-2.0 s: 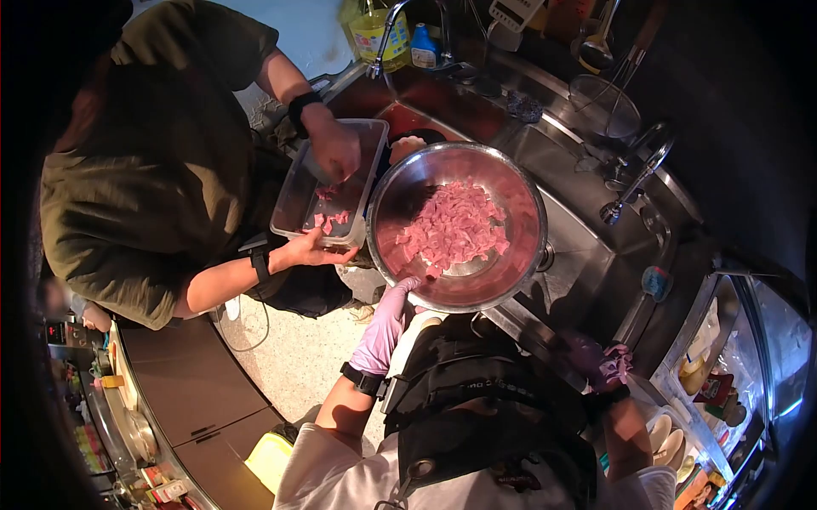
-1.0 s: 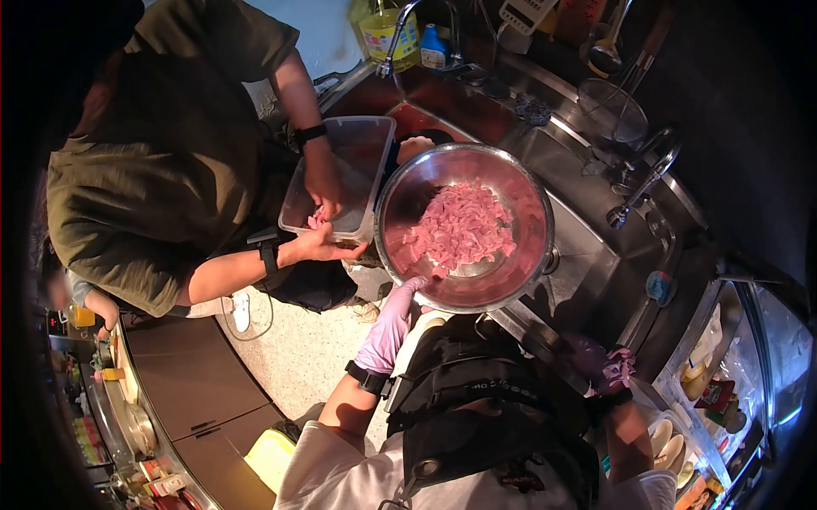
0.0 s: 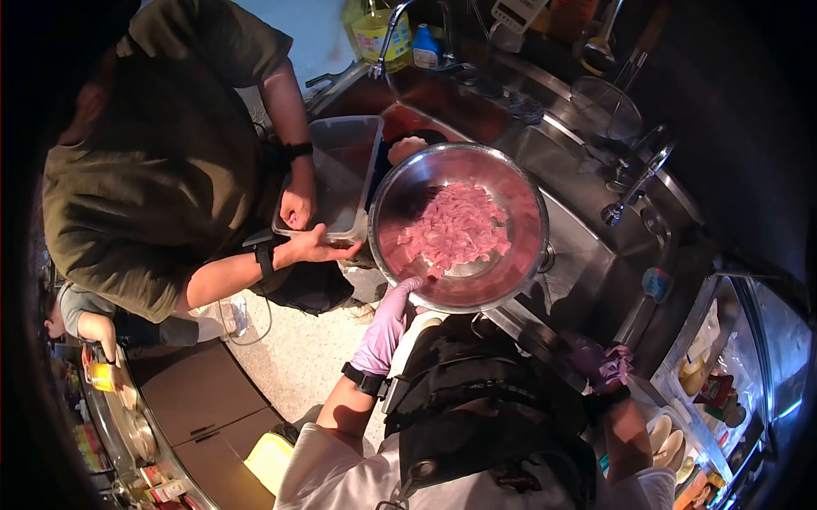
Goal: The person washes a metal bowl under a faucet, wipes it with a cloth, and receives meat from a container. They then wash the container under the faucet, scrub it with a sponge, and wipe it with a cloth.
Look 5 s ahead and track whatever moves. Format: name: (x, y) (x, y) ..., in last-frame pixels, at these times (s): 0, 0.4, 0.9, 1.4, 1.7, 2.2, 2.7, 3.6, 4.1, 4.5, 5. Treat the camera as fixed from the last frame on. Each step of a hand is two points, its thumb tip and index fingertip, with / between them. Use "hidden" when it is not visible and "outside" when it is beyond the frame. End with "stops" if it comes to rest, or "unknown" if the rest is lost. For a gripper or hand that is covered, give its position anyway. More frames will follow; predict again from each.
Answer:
metal bowl of raw meat: (458, 227) (460, 226) (460, 227) (458, 226) (455, 228) (404, 231) (373, 186) (331, 421) hidden hidden hidden
clear plastic container with blue clips: (332, 178) (332, 178) (332, 178) (332, 178) (332, 178) (286, 274) (389, 263) (574, 243) (578, 221) (575, 220) (574, 227)
left hand: (418, 281)/(416, 274) (418, 280)/(419, 278) (417, 282)/(418, 277) (418, 280)/(417, 274) (420, 281)/(426, 277) (419, 279)/(428, 275) (388, 296)/(396, 283) (534, 187)/(528, 172) (521, 208)/(515, 203) (515, 218)/(510, 211) (504, 220)/(504, 213)
right hand: (559, 358)/(556, 344) (559, 358)/(554, 343) (559, 357)/(555, 343) (559, 356)/(554, 343) (540, 291)/(535, 275) (364, 243)/(362, 236) (527, 244)/(510, 222) (579, 292)/(567, 295) (622, 245)/(631, 238) (627, 205)/(635, 192) (608, 276)/(609, 272)

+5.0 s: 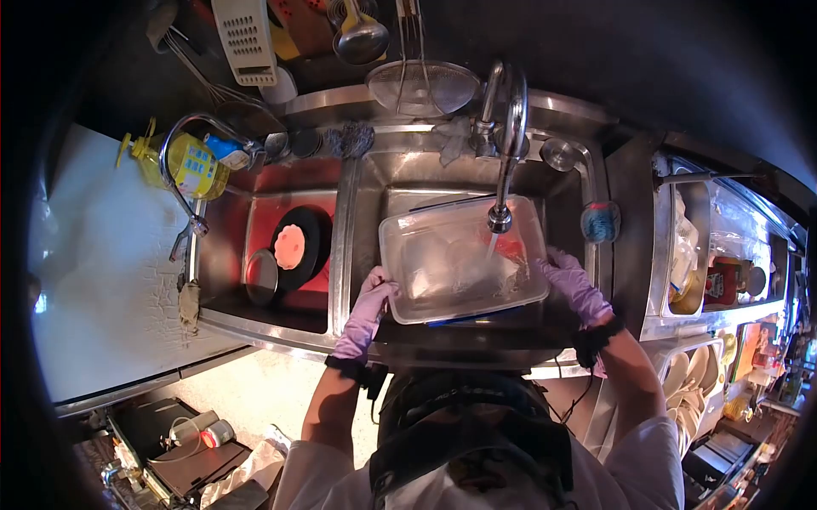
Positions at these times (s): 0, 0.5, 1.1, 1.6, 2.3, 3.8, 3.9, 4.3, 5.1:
clear plastic container with blue clips: (463, 260) (481, 281) (417, 264) (434, 268) (421, 234) (366, 290) (364, 289) (366, 287) (372, 284)
red and blue sponge: (600, 223) (600, 223) (600, 223) (600, 223) (593, 221) (313, 281) (333, 270) (341, 334) (327, 336)
left hand: (395, 285)/(390, 280) (405, 270)/(412, 274) (431, 246)/(432, 264) (376, 263)/(368, 269) (449, 276)/(437, 259) (294, 333)/(284, 319) (292, 331)/(282, 323) (295, 322)/(287, 319) (291, 323)/(291, 327)
right hand: (538, 262)/(538, 251) (559, 286)/(555, 269) (464, 308)/(458, 298) (503, 280)/(503, 267) (593, 238)/(595, 218) (331, 281)/(314, 273) (351, 271)/(337, 264) (344, 335)/(348, 332) (336, 339)/(338, 335)

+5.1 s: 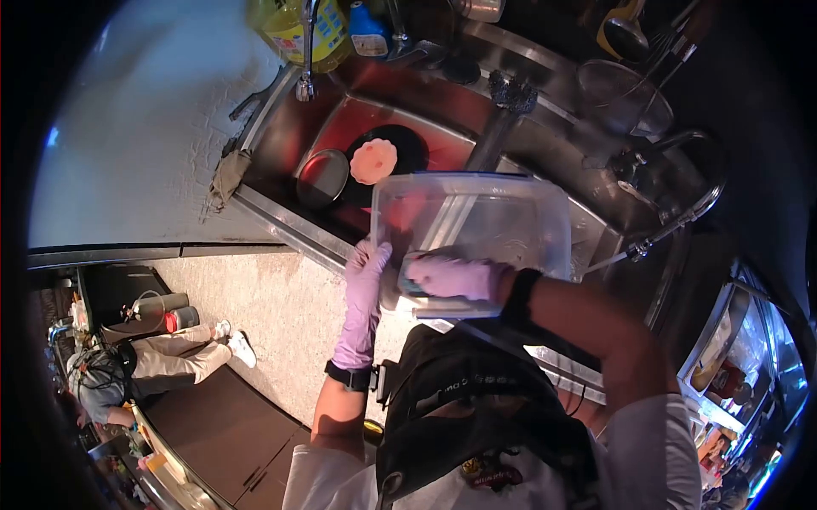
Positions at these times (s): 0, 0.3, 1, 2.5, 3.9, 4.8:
clear plastic container with blue clips: (472, 242) (474, 232) (466, 245) (488, 250) (582, 282) (561, 264)
red and blue sponge: (410, 277) (409, 233) (463, 208) (512, 238) (670, 294) (657, 299)
left hand: (385, 247)/(382, 251) (399, 266)/(390, 252) (382, 266)/(372, 221) (409, 263)/(397, 211) (551, 251)/(556, 214) (513, 245)/(515, 221)
right hand: (419, 284)/(419, 280) (394, 228)/(387, 212) (477, 218)/(468, 207) (513, 258)/(513, 235) (689, 287)/(683, 281) (624, 387)/(644, 368)

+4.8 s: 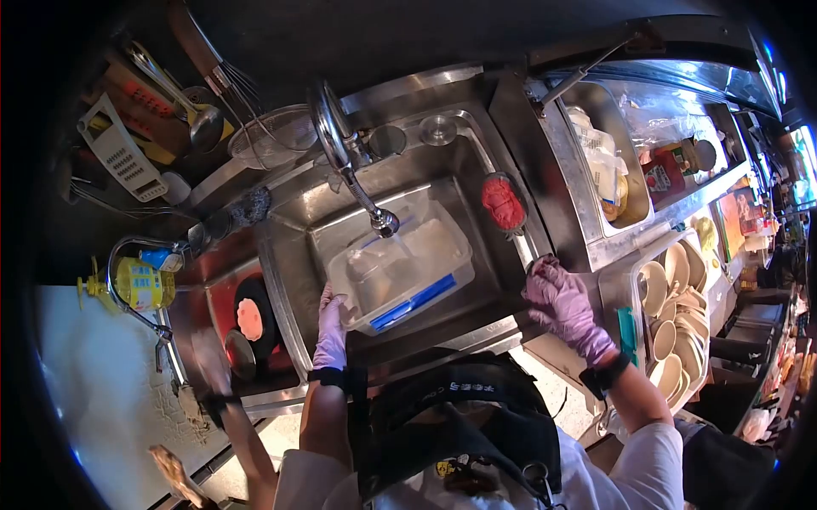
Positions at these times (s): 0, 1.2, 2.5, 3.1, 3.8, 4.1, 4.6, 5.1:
clear plastic container with blue clips: (400, 268) (378, 262) (398, 270) (419, 272) (411, 267) (390, 273) (398, 264) (377, 260)
pinkish purple cloth: (546, 283) (520, 302) (492, 290) (429, 246) (360, 273) (395, 296) (386, 254) (428, 266)
left hand: (345, 299)/(335, 280) (323, 268)/(304, 244) (360, 262)/(343, 245) (374, 300)/(346, 270) (361, 284)/(334, 250) (344, 282)/(321, 252) (348, 275)/(325, 240) (354, 265)/(329, 226)
right hand: (538, 310)/(538, 277) (527, 295)/(522, 277) (496, 287)/(490, 263) (418, 240)/(425, 233) (358, 299)/(357, 295) (413, 303)/(417, 302) (387, 262)/(384, 254) (423, 273)/(416, 260)

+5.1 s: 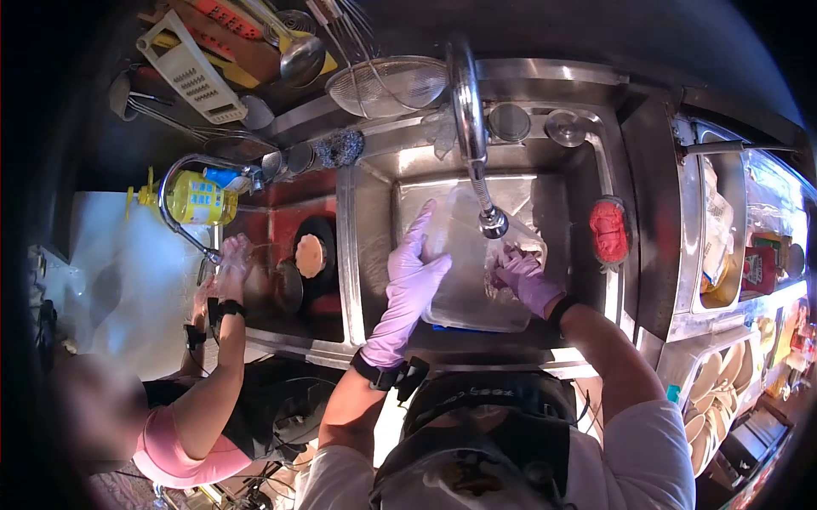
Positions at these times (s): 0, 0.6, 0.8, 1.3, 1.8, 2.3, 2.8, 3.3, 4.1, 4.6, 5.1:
clear plastic container with blue clips: (470, 259) (474, 271) (487, 278) (482, 269) (484, 264) (489, 276) (491, 268) (488, 262) (494, 278) (505, 264) (499, 252)
pinkish purple cloth: (511, 265) (447, 271) (446, 234) (504, 239) (497, 286) (443, 247) (496, 283) (470, 287) (536, 234) (528, 224) (494, 194)
left hand: (444, 255)/(428, 205) (427, 272)/(408, 233) (435, 276)/(421, 234) (430, 273)/(414, 225) (445, 262)/(424, 213) (439, 275)/(418, 233) (451, 265)/(431, 218) (442, 246)/(428, 212) (467, 268)/(461, 267) (471, 223)/(482, 220) (477, 231)/(496, 227)
right hand: (504, 272)/(501, 255) (450, 275)/(447, 263) (453, 256)/(442, 246) (499, 240)/(499, 224) (490, 285)/(489, 280) (447, 251)/(437, 244) (487, 282)/(487, 279) (474, 317)/(468, 297) (541, 251)/(535, 233) (498, 280)/(492, 263) (482, 229)/(479, 205)

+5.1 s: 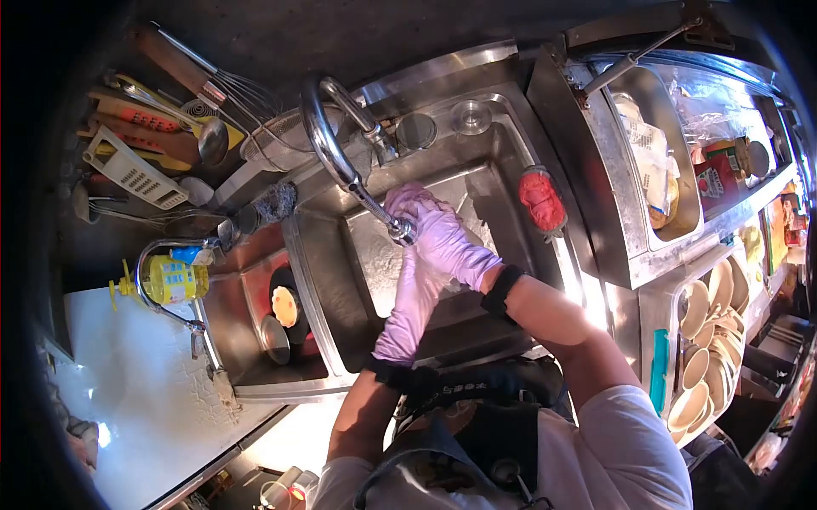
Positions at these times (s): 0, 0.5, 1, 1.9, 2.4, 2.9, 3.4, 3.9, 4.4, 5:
clear plastic container with blue clips: (431, 255) (438, 258) (418, 276) (381, 281) (375, 262) (366, 257) (413, 289) (401, 295) (405, 289) (407, 286)
pinkish purple cloth: (408, 204) (436, 241) (437, 218) (442, 242) (429, 214) (419, 269) (444, 235) (435, 243) (438, 242) (455, 240)
left hand: (403, 242)/(424, 232) (401, 245)/(426, 233) (380, 275)/(396, 264) (330, 295)/(343, 292) (332, 292)/(349, 287) (340, 280)/(358, 282) (403, 302)/(404, 306) (390, 304)/(383, 279) (383, 297)/(385, 295) (412, 298)/(409, 283)
right hand: (407, 239)/(398, 218) (442, 291)/(433, 274) (437, 218)/(432, 218) (434, 245)/(432, 240) (426, 242)/(429, 219) (421, 257)/(421, 241) (444, 272)/(437, 264) (418, 267)/(415, 256) (416, 264)/(422, 235) (436, 256)/(430, 248)

